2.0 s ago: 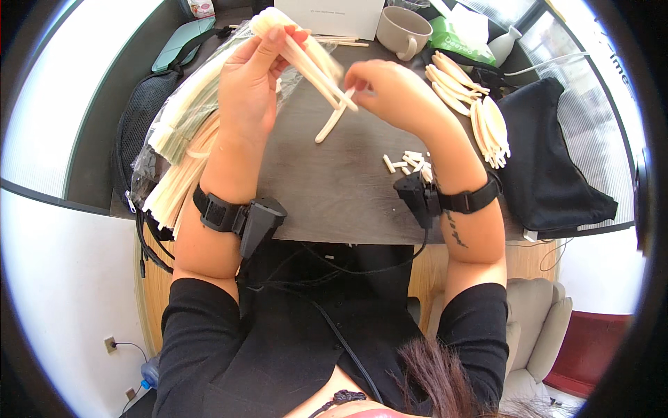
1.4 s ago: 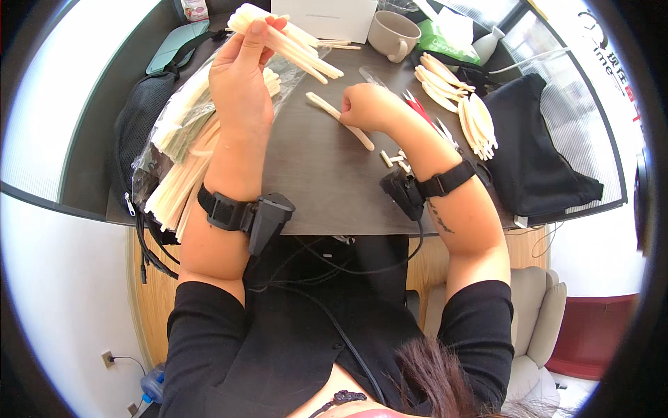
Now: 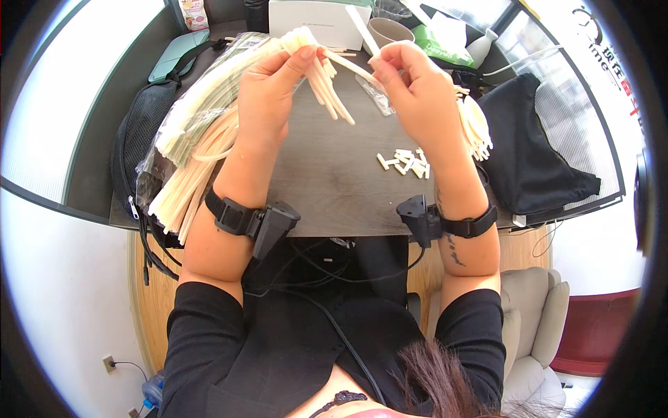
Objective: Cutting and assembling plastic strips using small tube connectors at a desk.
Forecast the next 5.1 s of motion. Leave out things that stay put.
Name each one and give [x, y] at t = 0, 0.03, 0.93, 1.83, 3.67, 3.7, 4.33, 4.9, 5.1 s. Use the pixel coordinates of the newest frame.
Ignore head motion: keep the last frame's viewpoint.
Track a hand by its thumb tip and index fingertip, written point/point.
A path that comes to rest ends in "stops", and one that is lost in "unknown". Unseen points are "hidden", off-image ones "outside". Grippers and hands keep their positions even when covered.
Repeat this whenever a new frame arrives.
bundle of folded cream strips: [316, 71] [317, 71] [331, 84] [338, 95] [328, 98] [328, 98] [331, 97] [327, 96] [319, 90]
single V-folded cream strip: [376, 71] [380, 71] [413, 64] [362, 57] [352, 69] [353, 69] [351, 56] [374, 86] [395, 93]
left hand: [310, 50]/[320, 52] [309, 49]/[320, 52] [326, 63]/[340, 65] [347, 80]/[350, 75] [338, 70]/[343, 73] [338, 71]/[342, 73] [339, 67]/[345, 70] [332, 64]/[340, 65] [325, 56]/[332, 61]
right hand: [374, 69]/[379, 67] [377, 64]/[383, 62] [406, 71]/[406, 66] [372, 57]/[374, 43] [362, 81]/[353, 71] [362, 83]/[352, 72] [364, 67]/[357, 50] [385, 95]/[383, 85] [404, 107]/[403, 101]

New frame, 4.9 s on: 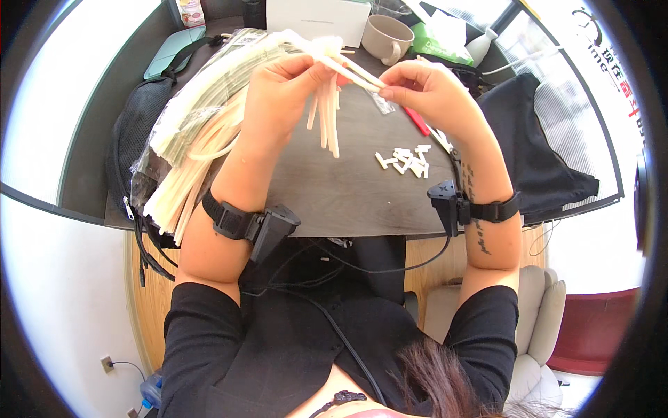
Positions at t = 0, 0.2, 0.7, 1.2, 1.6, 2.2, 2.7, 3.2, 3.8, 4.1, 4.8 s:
bundle of folded cream strips: [326, 94] [318, 88] [321, 88] [322, 89] [324, 91] [341, 118] [339, 122] [339, 116] [341, 116] [343, 114] [347, 106]
single V-folded cream strip: [374, 85] [395, 91] [421, 95] [422, 98] [423, 96] [363, 78] [347, 65] [345, 59] [359, 63] [357, 61] [352, 64]
left hand: [332, 62]/[340, 62] [324, 53]/[331, 58] [325, 57]/[331, 60] [328, 56]/[333, 61] [331, 59]/[337, 63] [358, 97]/[357, 97] [356, 99]/[355, 97] [355, 87]/[354, 92] [356, 92]/[357, 94] [357, 87]/[359, 89] [349, 73]/[365, 65]
right hand: [385, 94]/[383, 84] [404, 106]/[403, 100] [426, 106]/[429, 99] [430, 109]/[432, 103] [430, 106]/[432, 98] [368, 86]/[375, 77] [330, 74]/[337, 66] [325, 59]/[334, 52] [360, 23]/[360, 24] [368, 12]/[366, 13] [370, 11]/[371, 19]

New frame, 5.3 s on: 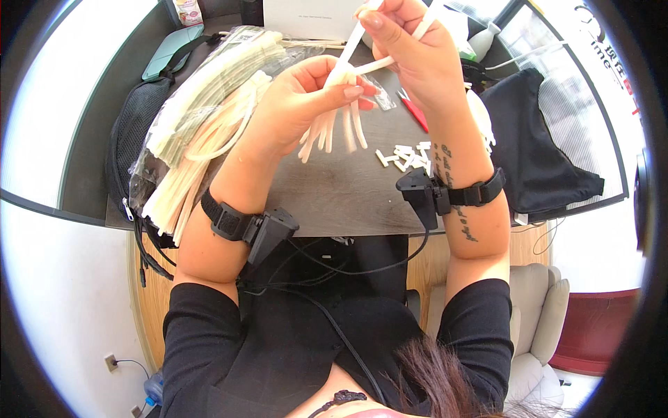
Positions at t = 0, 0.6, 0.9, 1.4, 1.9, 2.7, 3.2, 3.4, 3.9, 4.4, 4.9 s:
bundle of folded cream strips: [336, 113] [326, 113] [330, 108] [332, 122] [354, 118] [343, 103] [354, 100] [353, 104] [356, 103] [365, 100] [372, 98]
single V-folded cream strip: [349, 65] [365, 71] [370, 73] [362, 75] [364, 78] [362, 61] [361, 64] [362, 63] [364, 60] [374, 55] [379, 57]
left hand: [355, 84]/[365, 76] [358, 83]/[361, 88] [354, 81]/[358, 79] [355, 82]/[361, 76] [357, 91]/[352, 78] [344, 72]/[340, 71] [342, 70]/[334, 67] [348, 74]/[336, 66] [355, 86]/[342, 80] [355, 84]/[344, 88] [352, 89]/[346, 82]
right hand: [363, 16]/[366, 22] [384, 20]/[382, 22] [391, 23]/[390, 24] [375, 35]/[374, 29] [373, 36]/[375, 36] [385, 22]/[383, 25] [367, 36]/[364, 28] [369, 37]/[365, 24] [375, 28]/[373, 21] [389, 22]/[391, 22] [391, 22]/[396, 28]

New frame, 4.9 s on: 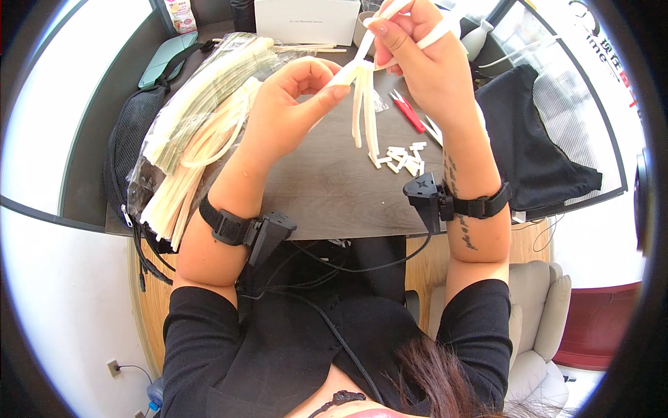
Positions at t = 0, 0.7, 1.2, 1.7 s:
bundle of folded cream strips: [361, 100] [330, 111] [326, 104] [322, 102]
single V-folded cream strip: [364, 60] [345, 66] [356, 69] [356, 70]
left hand: [341, 93]/[335, 86] [352, 90]/[361, 86] [349, 86]/[363, 87] [343, 81]/[357, 85]
right hand: [375, 24]/[381, 29] [353, 34]/[350, 23] [367, 30]/[372, 33] [371, 34]/[371, 34]

